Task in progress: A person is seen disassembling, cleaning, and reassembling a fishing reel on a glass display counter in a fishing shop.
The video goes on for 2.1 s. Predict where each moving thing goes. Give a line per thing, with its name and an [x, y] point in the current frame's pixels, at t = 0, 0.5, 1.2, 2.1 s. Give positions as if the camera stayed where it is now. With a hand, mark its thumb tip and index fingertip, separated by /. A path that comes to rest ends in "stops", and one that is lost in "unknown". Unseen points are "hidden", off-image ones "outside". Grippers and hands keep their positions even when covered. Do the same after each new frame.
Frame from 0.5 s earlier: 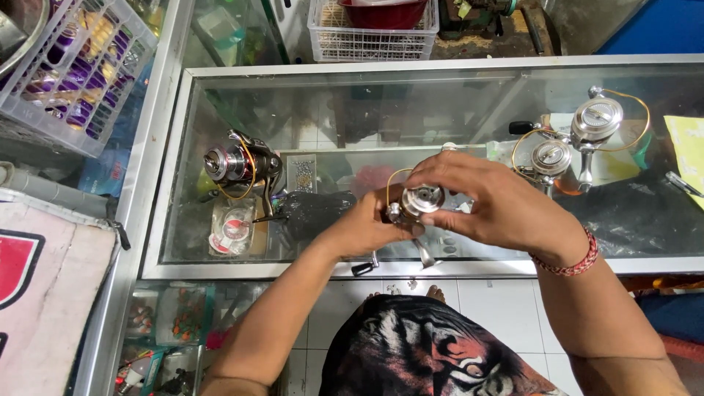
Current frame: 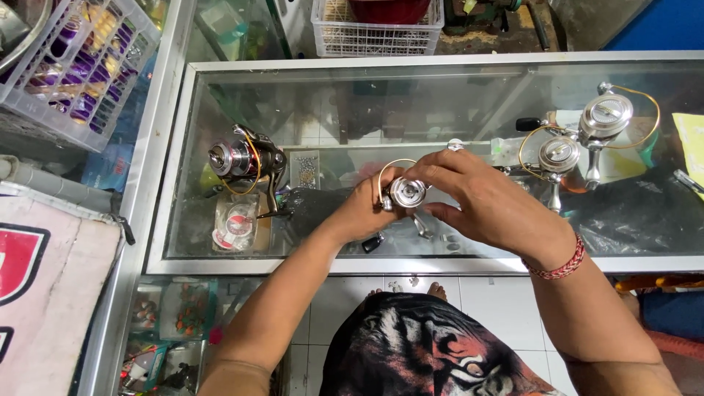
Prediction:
left hand: [418, 216]/[414, 180] [417, 211]/[415, 177] [409, 210]/[409, 166] [406, 204]/[415, 171]
right hand: [423, 210]/[408, 184] [418, 213]/[410, 179] [457, 208]/[458, 192] [403, 213]/[408, 167]

